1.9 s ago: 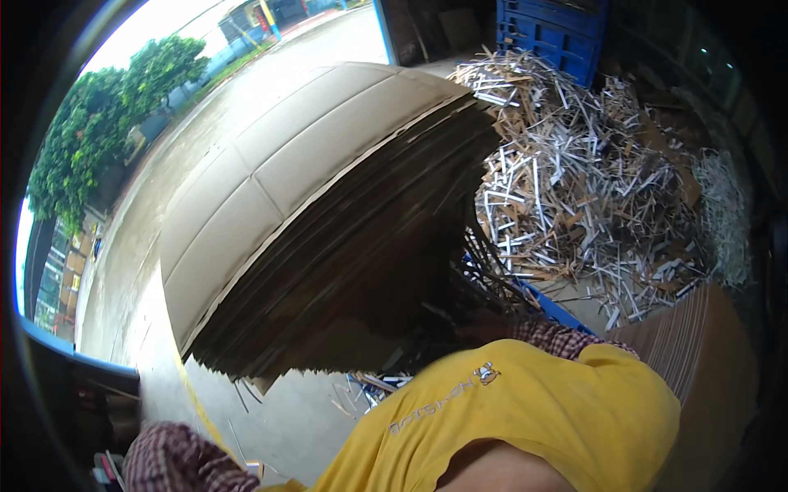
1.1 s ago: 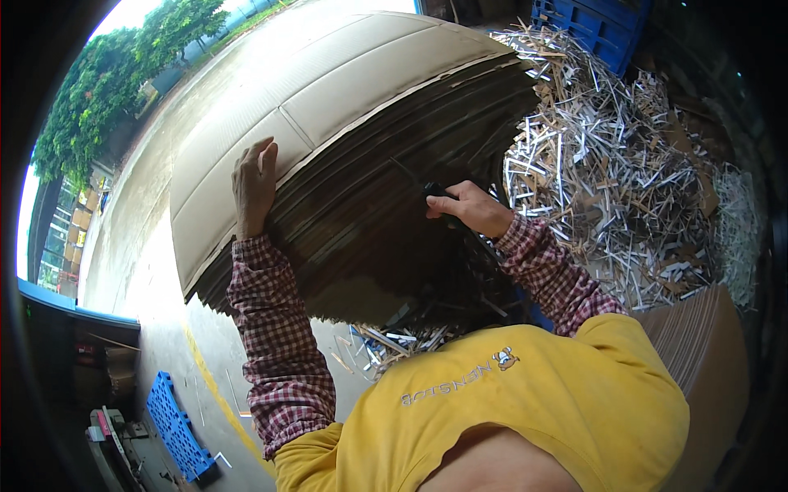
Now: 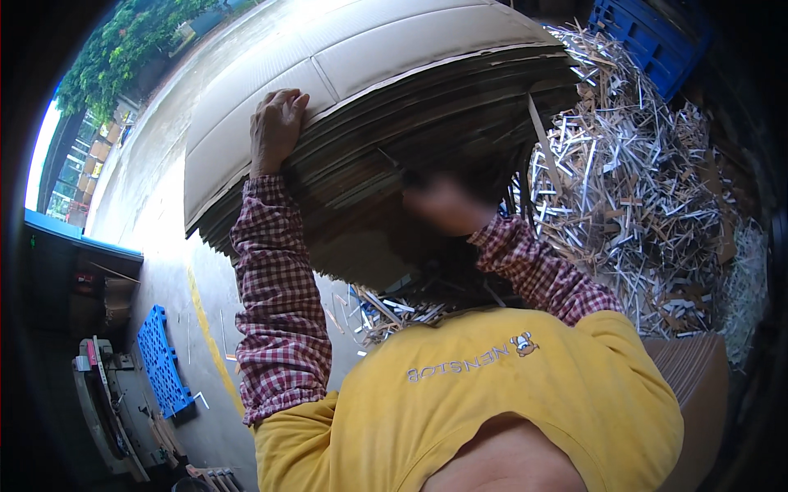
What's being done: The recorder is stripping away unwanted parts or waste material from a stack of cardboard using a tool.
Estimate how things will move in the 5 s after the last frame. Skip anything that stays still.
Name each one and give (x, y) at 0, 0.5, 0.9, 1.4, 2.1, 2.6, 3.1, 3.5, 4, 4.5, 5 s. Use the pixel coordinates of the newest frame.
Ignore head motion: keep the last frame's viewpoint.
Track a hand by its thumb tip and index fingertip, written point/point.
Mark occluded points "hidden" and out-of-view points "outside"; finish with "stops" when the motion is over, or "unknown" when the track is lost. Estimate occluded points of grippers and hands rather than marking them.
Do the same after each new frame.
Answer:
black and teal long-nose pliers: (409, 176) (447, 204) (436, 200) (422, 196) (433, 233) (423, 182) (422, 191) (421, 199) (465, 182) (510, 166) (547, 283)
right hand: (405, 190)/(416, 209) (447, 219)/(451, 207) (495, 303)/(494, 284) (422, 217)/(433, 223) (449, 249)/(448, 246) (417, 189)/(426, 205) (413, 199)/(418, 199) (419, 211)/(426, 210) (517, 290)/(517, 284) (505, 175)/(505, 188) (534, 290)/(535, 278)

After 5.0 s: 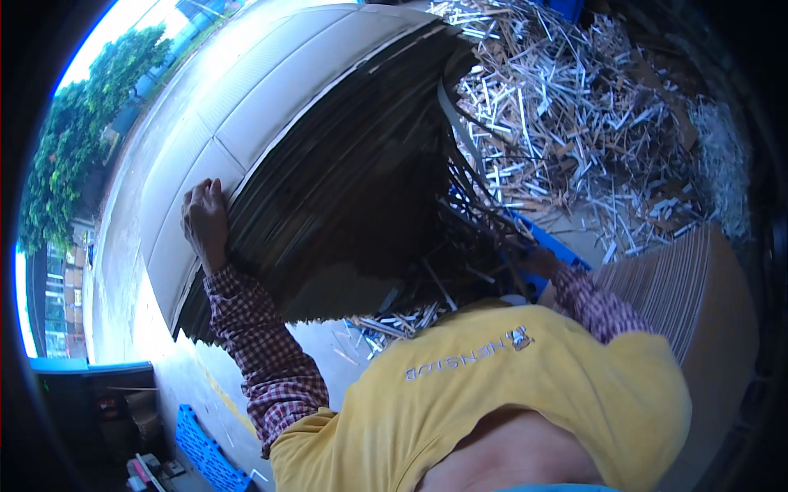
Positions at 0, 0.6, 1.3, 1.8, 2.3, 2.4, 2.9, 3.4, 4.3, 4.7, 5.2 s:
black and teal long-nose pliers: (515, 246) (441, 162) (426, 125) (457, 248) (365, 196) (385, 234) (353, 202) (362, 220) (378, 250) (378, 219) (387, 225)
right hand: (504, 259)/(502, 246) (443, 175)/(452, 180) (422, 141)/(432, 154) (461, 265)/(454, 256) (368, 212)/(385, 223) (393, 257)/(403, 245) (361, 222)/(373, 224) (437, 299)/(430, 280) (382, 268)/(384, 256) (387, 235)/(387, 234) (409, 228)/(409, 244)

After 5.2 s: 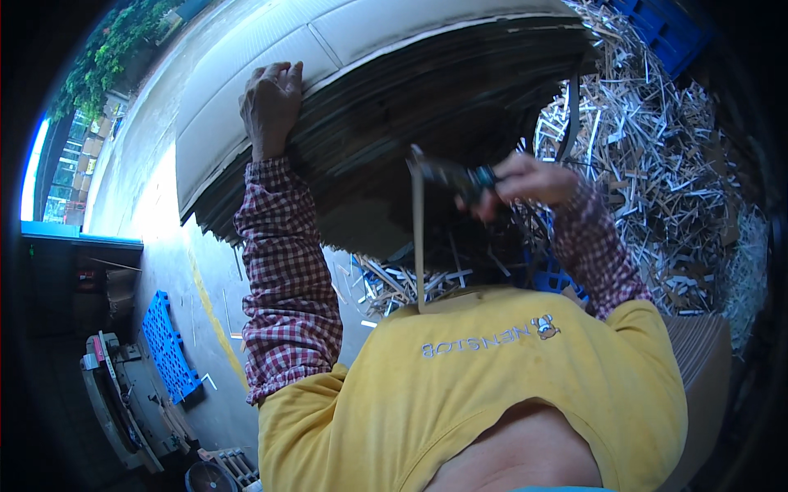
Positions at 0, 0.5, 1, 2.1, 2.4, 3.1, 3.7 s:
black and teal long-nose pliers: (468, 180) (440, 131) (427, 131) (455, 167) (451, 188) (458, 178) (467, 161)
right hand: (493, 191)/(479, 207) (436, 142)/(448, 159) (420, 141)/(431, 162) (453, 189)/(462, 194) (445, 208)/(450, 198) (458, 198)/(457, 200) (473, 183)/(470, 191)

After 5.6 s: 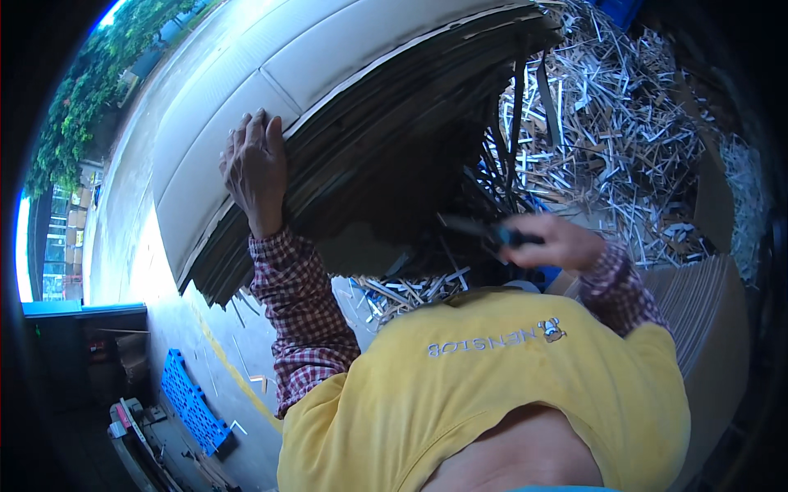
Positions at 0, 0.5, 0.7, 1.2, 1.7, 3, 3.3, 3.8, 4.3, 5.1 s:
black and teal long-nose pliers: (499, 234) (418, 143) (419, 157) (436, 183) (397, 166) (531, 200) (541, 190) (453, 143) (456, 158) (444, 141)
left hand: (274, 119)/(258, 111) (257, 150)/(253, 140) (258, 149)/(254, 140) (255, 148)/(250, 141) (254, 148)/(250, 139) (244, 160)/(242, 151) (249, 154)/(246, 146) (253, 154)/(249, 144) (253, 152)/(253, 143) unknown
right hand: (523, 260)/(519, 258) (414, 157)/(432, 175) (421, 180)/(439, 189) (446, 205)/(459, 214) (399, 190)/(415, 202) (518, 194)/(516, 198) (531, 211)/(533, 203) (458, 163)/(464, 174) (450, 174)/(457, 165) (445, 160)/(449, 171)

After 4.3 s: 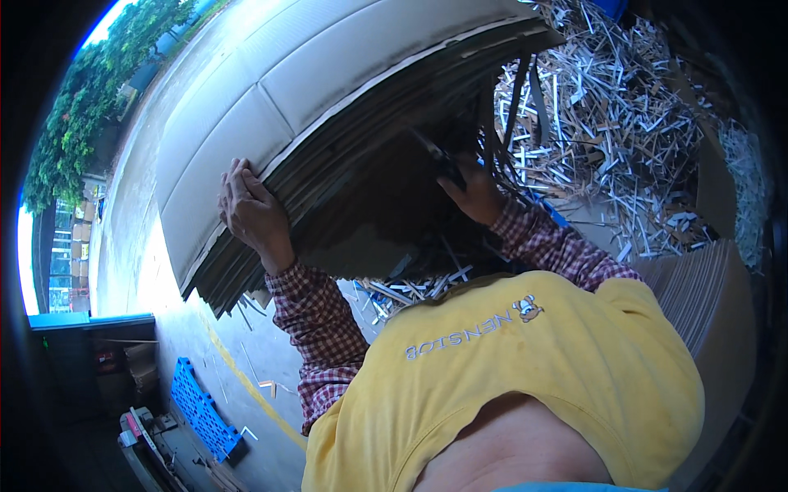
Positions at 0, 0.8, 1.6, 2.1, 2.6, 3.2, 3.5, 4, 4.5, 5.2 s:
black and teal long-nose pliers: (445, 161) (430, 146) (427, 167) (428, 180) (400, 178) (399, 192) (405, 194) (541, 212) (411, 205) (397, 203)
right hand: (440, 177)/(446, 168) (432, 164)/(438, 175) (424, 187)/(430, 171) (432, 198)/(429, 192) (401, 196)/(406, 176) (398, 211)/(403, 189) (407, 215)/(409, 191) (530, 227)/(531, 216) (409, 228)/(418, 227) (395, 218)/(412, 231)

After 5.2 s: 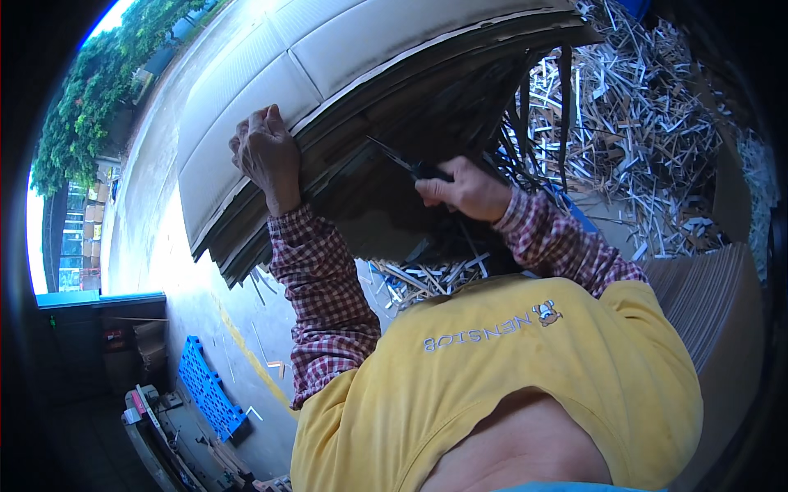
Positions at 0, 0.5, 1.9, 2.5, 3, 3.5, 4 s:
black and teal long-nose pliers: (420, 171) (478, 243) hidden (484, 129) (419, 128) (453, 179) (565, 216)
left hand: (274, 111)/(267, 114) (281, 105)/(276, 108) (288, 143)/(278, 131) (337, 167)/(310, 142) (304, 195)/(275, 177) (330, 134)/(313, 112) (309, 130)/(299, 117)
right hand: (417, 185)/(433, 202) (487, 242)/(475, 237) (565, 210)/(568, 219) (502, 153)/(501, 163) (425, 148)/(444, 163) (451, 201)/(455, 173) (587, 211)/(569, 198)

